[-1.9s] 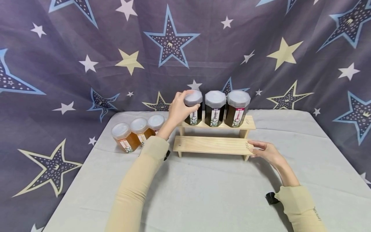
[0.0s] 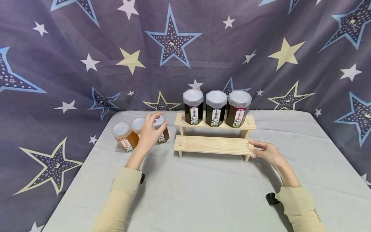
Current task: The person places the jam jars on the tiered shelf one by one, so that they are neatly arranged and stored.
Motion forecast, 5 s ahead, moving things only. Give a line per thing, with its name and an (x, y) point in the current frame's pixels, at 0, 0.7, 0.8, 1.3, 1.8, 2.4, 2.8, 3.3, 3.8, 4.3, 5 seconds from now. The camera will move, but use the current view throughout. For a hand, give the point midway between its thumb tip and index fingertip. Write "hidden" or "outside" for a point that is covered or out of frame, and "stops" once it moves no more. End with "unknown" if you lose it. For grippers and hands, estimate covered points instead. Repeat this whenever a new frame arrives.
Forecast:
left hand: (161, 117) (141, 122) (138, 122) (127, 127) (123, 129) (120, 130) (120, 131) (120, 132) stops

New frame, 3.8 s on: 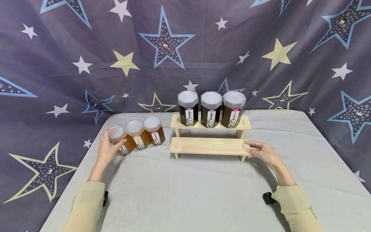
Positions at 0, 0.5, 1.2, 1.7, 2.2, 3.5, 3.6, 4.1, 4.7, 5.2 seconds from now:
orange jam jar with grey lid: (121, 140) (121, 140) (119, 143) (121, 145) (129, 143) (168, 138) (172, 138) (186, 137) (203, 136) (217, 137)
left hand: (114, 134) (114, 135) (113, 137) (115, 138) (125, 138) (165, 132) (168, 132) (183, 131) (201, 131) (214, 132)

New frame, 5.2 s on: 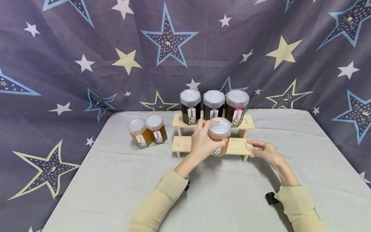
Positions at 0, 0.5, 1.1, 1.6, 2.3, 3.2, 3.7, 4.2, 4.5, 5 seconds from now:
orange jam jar with grey lid: (219, 137) (229, 136) (235, 136) (238, 136) stops
left hand: (217, 131) (226, 131) (232, 131) (236, 131) (239, 130) (232, 134) (222, 137) (204, 136) (191, 135) (174, 135)

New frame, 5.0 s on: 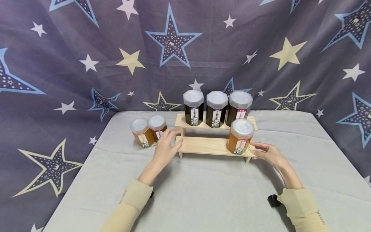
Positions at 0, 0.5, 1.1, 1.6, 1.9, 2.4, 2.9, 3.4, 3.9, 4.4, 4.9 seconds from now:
left hand: (177, 135) (162, 134) (150, 132) (142, 128) (140, 127) (139, 127) stops

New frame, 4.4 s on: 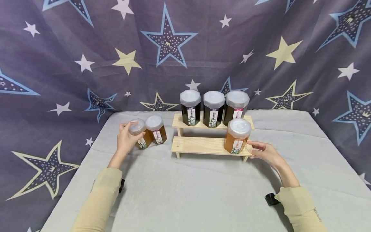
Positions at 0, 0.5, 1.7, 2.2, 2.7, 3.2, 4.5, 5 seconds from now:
golden amber jam jar with grey lid: (140, 133) (138, 135) (149, 138) (161, 137) (173, 135) (183, 135) (206, 136) (212, 136)
left hand: (135, 128) (134, 128) (145, 132) (157, 130) (170, 129) (181, 129) (205, 131) (211, 131)

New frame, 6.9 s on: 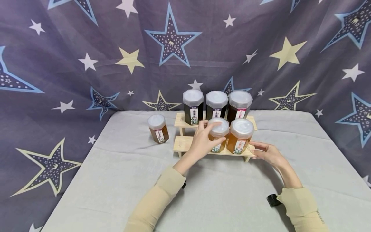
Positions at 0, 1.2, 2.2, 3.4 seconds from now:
left hand: (217, 131) (185, 126) (161, 124) (156, 124)

